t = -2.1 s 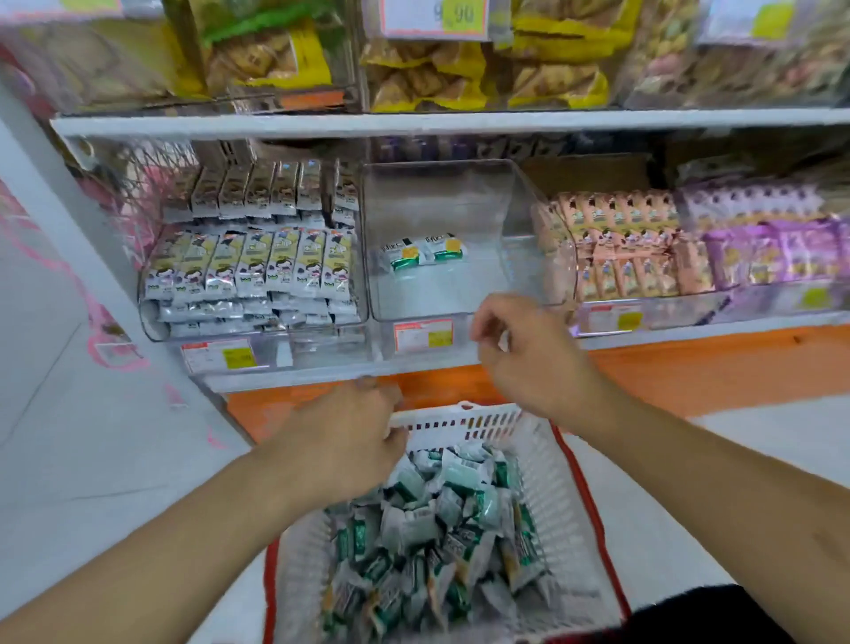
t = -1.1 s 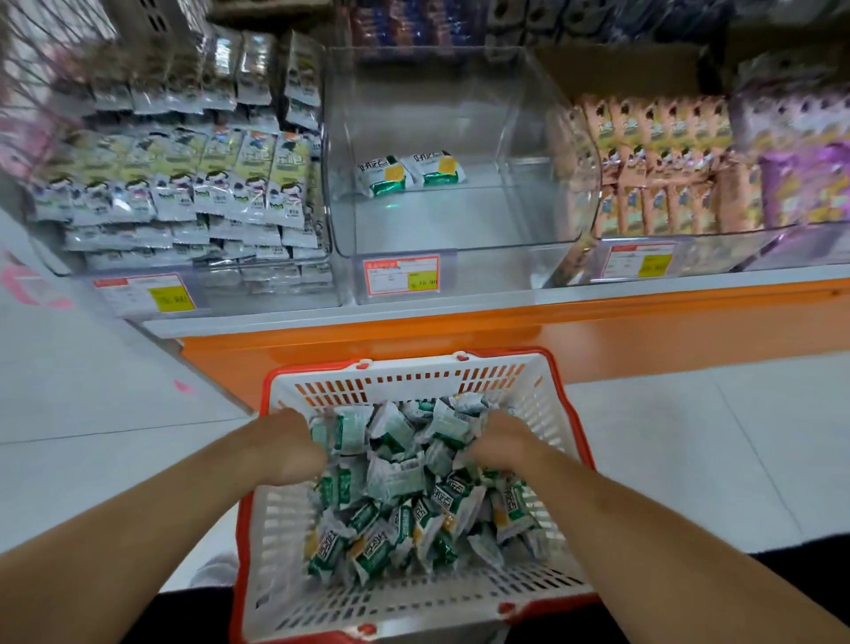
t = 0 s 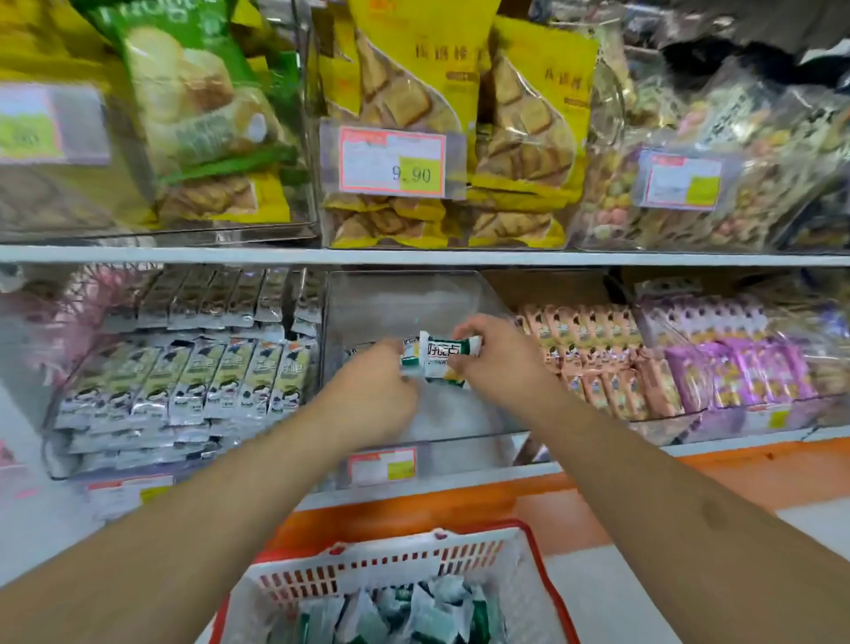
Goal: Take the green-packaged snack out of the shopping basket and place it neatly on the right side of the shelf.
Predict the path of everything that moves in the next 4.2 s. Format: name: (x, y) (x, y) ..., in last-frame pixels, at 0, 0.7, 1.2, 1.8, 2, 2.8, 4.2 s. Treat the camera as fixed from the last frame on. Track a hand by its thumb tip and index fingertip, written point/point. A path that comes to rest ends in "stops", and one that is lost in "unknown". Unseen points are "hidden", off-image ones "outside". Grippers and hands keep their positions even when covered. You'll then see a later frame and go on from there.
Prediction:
green and white snack packet: (359, 355) (362, 356) (364, 358) (359, 334) stops
green and white snack packet: (409, 355) (409, 355) (409, 355) (409, 355) (409, 355) (409, 355) (434, 332)
green and white snack packet: (446, 357) (428, 358) hidden hidden hidden (403, 334) (405, 334)
left hand: (405, 376)/(406, 360) (381, 370)/(378, 345) (410, 400)/(372, 439) (400, 406)/(361, 452) (401, 405)/(365, 450) (402, 409)/(369, 452) (400, 418)/(369, 458)
right hand: (451, 356)/(452, 340) (447, 363)/(434, 329) (368, 345)/(376, 337) (364, 343)/(374, 313) (362, 342)/(380, 310) (402, 334)/(421, 319) (449, 329)/(444, 308)

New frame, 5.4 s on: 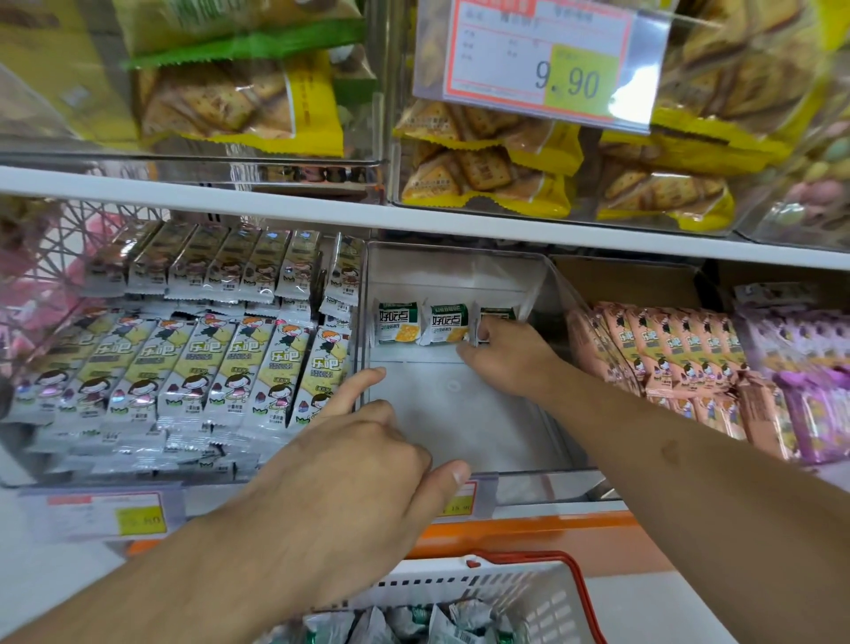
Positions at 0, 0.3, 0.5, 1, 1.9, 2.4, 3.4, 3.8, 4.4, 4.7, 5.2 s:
green and white snack packet: hidden hidden hidden hidden outside (462, 606) (494, 342) stops
left hand: (479, 464)/(412, 498) (475, 465)/(409, 499) (486, 465)/(415, 497) outside outside outside/(463, 582) (509, 342)/(476, 324) (512, 347)/(476, 350) (590, 625)/(594, 624) outside outside
right hand: (462, 341)/(478, 341) (460, 344)/(468, 333) (472, 338)/(491, 359) outside outside outside/(478, 588) (615, 397)/(609, 333) (611, 402)/(606, 337) (619, 625)/(624, 632) outside/(613, 639) outside

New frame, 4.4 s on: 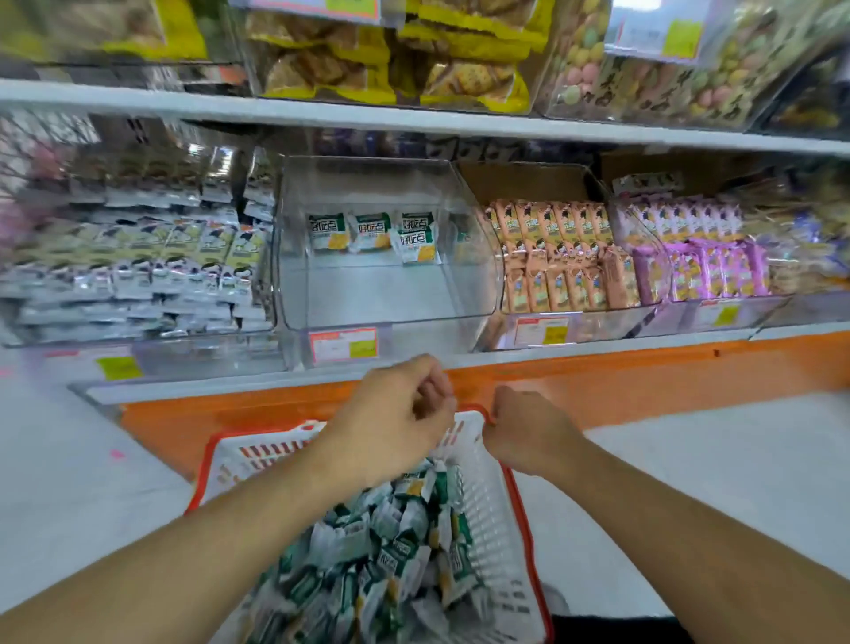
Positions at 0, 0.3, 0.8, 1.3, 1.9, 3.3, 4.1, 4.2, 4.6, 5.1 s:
green and white snack packet: hidden hidden (422, 495) (430, 507) (416, 308) (389, 251) (386, 248) stops
left hand: (448, 405)/(447, 402) (378, 501)/(382, 488) (428, 483)/(395, 489) (441, 513)/(428, 492) (425, 297)/(415, 275) (383, 267)/(400, 231) (375, 258)/(373, 225) (380, 259)/(369, 226) (405, 245)/(386, 223) (318, 484)/(316, 478)
right hand: (491, 426)/(495, 431) (498, 498)/(509, 458) (496, 504)/(509, 468) (494, 501)/(507, 468) (527, 307)/(512, 303) (489, 265)/(503, 246) (486, 264)/(499, 246) (486, 265)/(499, 247) (486, 266)/(504, 248) (439, 526)/(418, 490)

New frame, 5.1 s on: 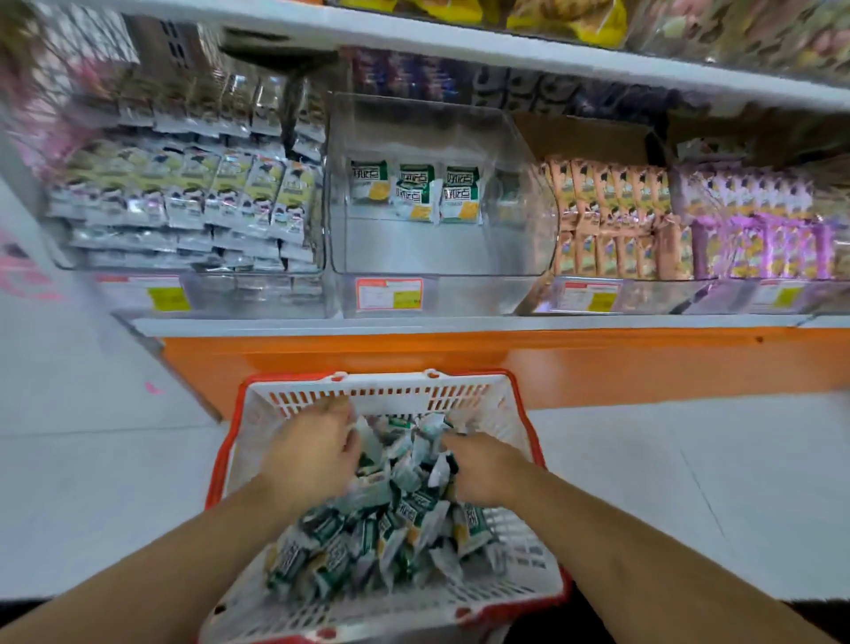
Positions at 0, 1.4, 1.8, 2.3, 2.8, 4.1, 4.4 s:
green and white snack packet: hidden (390, 280) (375, 197) stops
left hand: (353, 429)/(351, 424) (346, 316)/(343, 288) (308, 308)/(307, 289) (311, 309)/(305, 294) (311, 306)/(306, 289) (315, 304)/(314, 285) (313, 303)/(306, 284)
right hand: (465, 480)/(444, 446) (381, 282)/(390, 254) (369, 199)/(377, 174) (377, 200)/(384, 165) (427, 206)/(415, 182) (359, 197)/(398, 174) (372, 205)/(402, 192)

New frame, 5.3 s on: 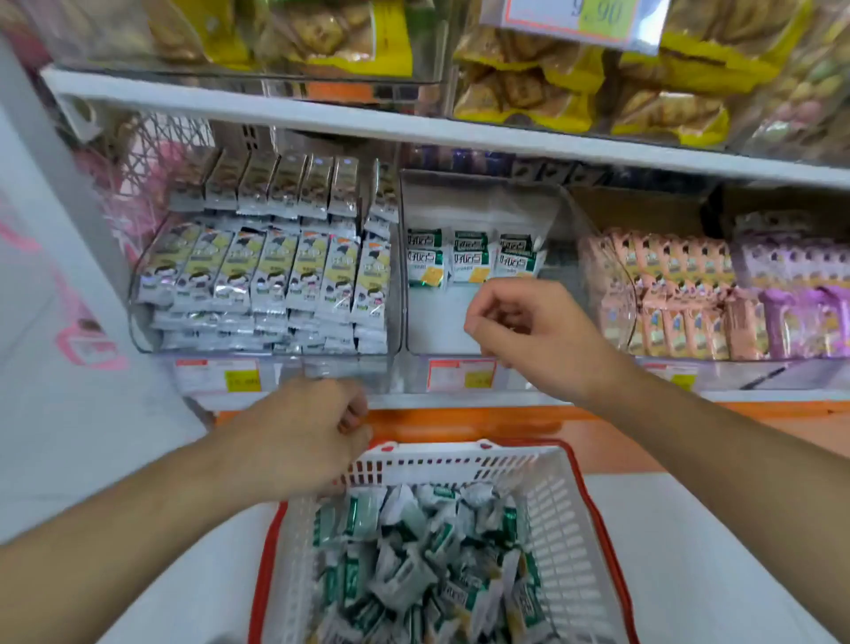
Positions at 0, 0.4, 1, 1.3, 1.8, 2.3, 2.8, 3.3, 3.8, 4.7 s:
green and white snack packet: hidden (439, 545) (448, 532) (457, 499) (466, 312) (423, 278) stops
green and white snack packet: hidden hidden hidden hidden hidden hidden hidden (401, 587) (411, 584) (487, 319)
left hand: (372, 428)/(368, 419) (291, 543)/(280, 534) (279, 543)/(286, 545) (449, 489)/(429, 471) (406, 403)/(394, 393) (368, 394)/(357, 384) (362, 412)/(356, 411) (293, 538)/(280, 515) (280, 551)/(267, 500) (463, 328)/(474, 341)
right hand: (470, 325)/(474, 336) (446, 567)/(433, 515) (448, 543)/(447, 512) (470, 517)/(460, 465) (469, 322)/(482, 298) (426, 278)/(453, 251) (452, 275)/(472, 266) (416, 573)/(397, 540) (400, 615)/(409, 582) (486, 339)/(508, 273)

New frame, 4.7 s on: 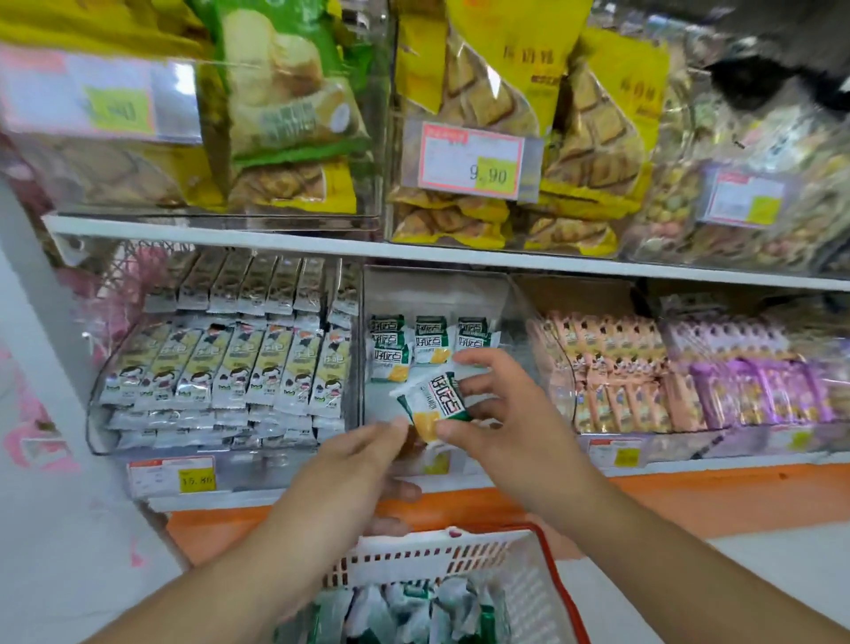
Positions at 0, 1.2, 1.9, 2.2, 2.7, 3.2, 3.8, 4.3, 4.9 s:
green and white snack packet: (433, 404) (430, 359) stops
green and white snack packet: hidden hidden outside outside (452, 529) (486, 364) (476, 354) stops
left hand: (408, 415)/(421, 425) (395, 494)/(410, 467) outside (251, 630)/(241, 634) (459, 548)/(454, 508) (492, 367)/(481, 341) (475, 357)/(473, 329) (491, 364)/(489, 345) (288, 622)/(260, 593)
right hand: (433, 423)/(450, 362) (447, 387)/(450, 376) outside outside (462, 540)/(457, 514) (532, 408)/(563, 336) (531, 405)/(567, 333) (531, 409)/(559, 336) (491, 530)/(474, 499)

